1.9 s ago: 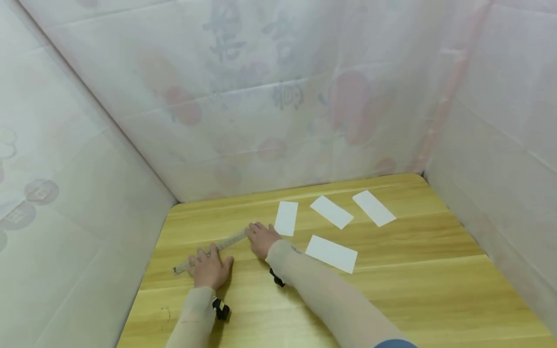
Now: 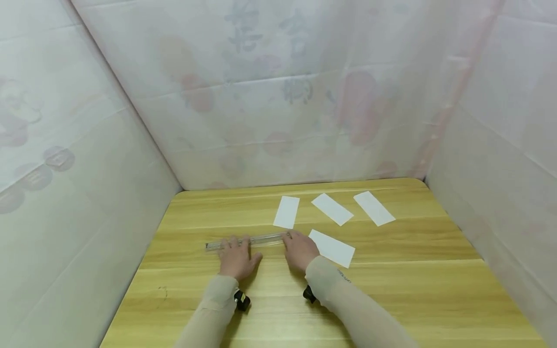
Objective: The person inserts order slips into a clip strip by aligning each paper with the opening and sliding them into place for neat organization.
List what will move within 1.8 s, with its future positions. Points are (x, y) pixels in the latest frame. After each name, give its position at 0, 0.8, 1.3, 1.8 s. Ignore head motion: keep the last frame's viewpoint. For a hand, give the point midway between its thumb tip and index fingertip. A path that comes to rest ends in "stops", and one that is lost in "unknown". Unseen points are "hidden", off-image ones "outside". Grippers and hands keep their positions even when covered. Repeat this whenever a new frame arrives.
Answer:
long silver clip strip: (250, 242) (257, 239) (277, 237) (287, 237)
white paper order slip: (331, 248) (334, 251) (357, 254) (365, 252)
left hand: (261, 246) (268, 244) (288, 243) (285, 236)
right hand: (291, 245) (298, 246) (319, 245) (332, 239)

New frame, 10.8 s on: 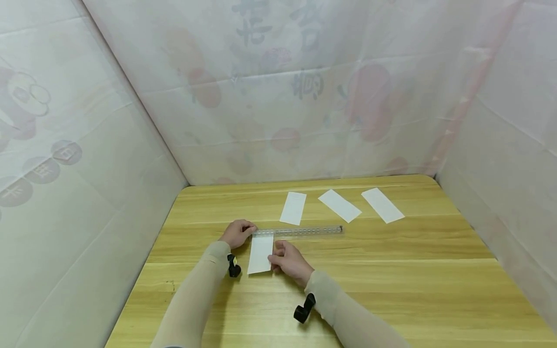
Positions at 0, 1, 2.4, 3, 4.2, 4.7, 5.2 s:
right hand: (278, 252) (275, 263) (279, 261) stops

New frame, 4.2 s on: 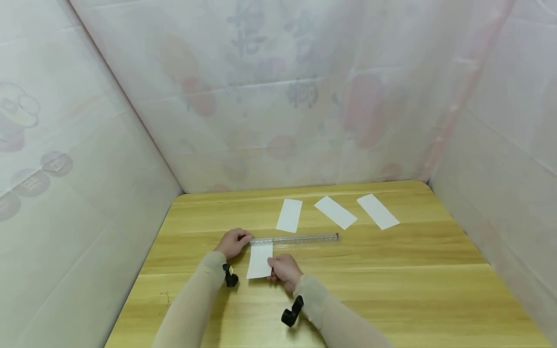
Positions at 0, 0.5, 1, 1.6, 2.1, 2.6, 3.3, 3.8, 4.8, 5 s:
white paper order slip: (261, 259) (261, 259) (262, 258) (264, 258) (266, 258) (268, 257) (270, 258) (270, 255) stops
right hand: (276, 266) (276, 266) (275, 267) (278, 267) (279, 267) (281, 266) (283, 263) (282, 262) (286, 262) (287, 262)

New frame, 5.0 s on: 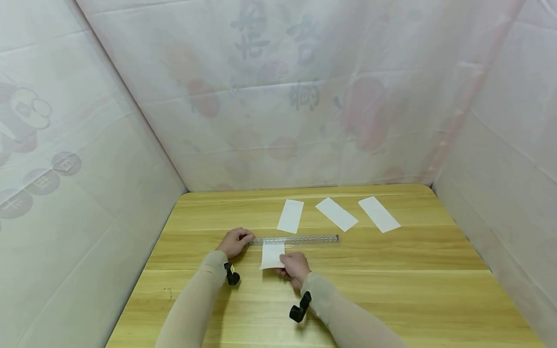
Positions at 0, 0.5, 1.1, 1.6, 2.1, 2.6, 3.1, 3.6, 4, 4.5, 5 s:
white paper order slip: (273, 254) (275, 254) (277, 253) (279, 253) (279, 253) (280, 253) (281, 252) (283, 251) (285, 251) stops
left hand: (261, 239) (261, 239) (261, 239) (261, 239) (261, 239) (261, 239) (261, 239) (260, 239) (261, 239) (262, 239) (282, 240)
right hand: (286, 262) (288, 261) (290, 261) (292, 260) (292, 261) (293, 260) (295, 260) (296, 259) stops

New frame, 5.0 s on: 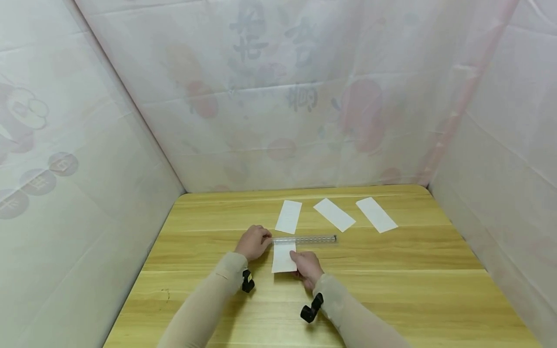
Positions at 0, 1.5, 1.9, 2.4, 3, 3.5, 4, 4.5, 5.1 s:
right hand: (297, 258) (303, 255) (302, 254) (301, 254) (301, 256) (299, 258) (302, 257) (305, 256) (309, 257)

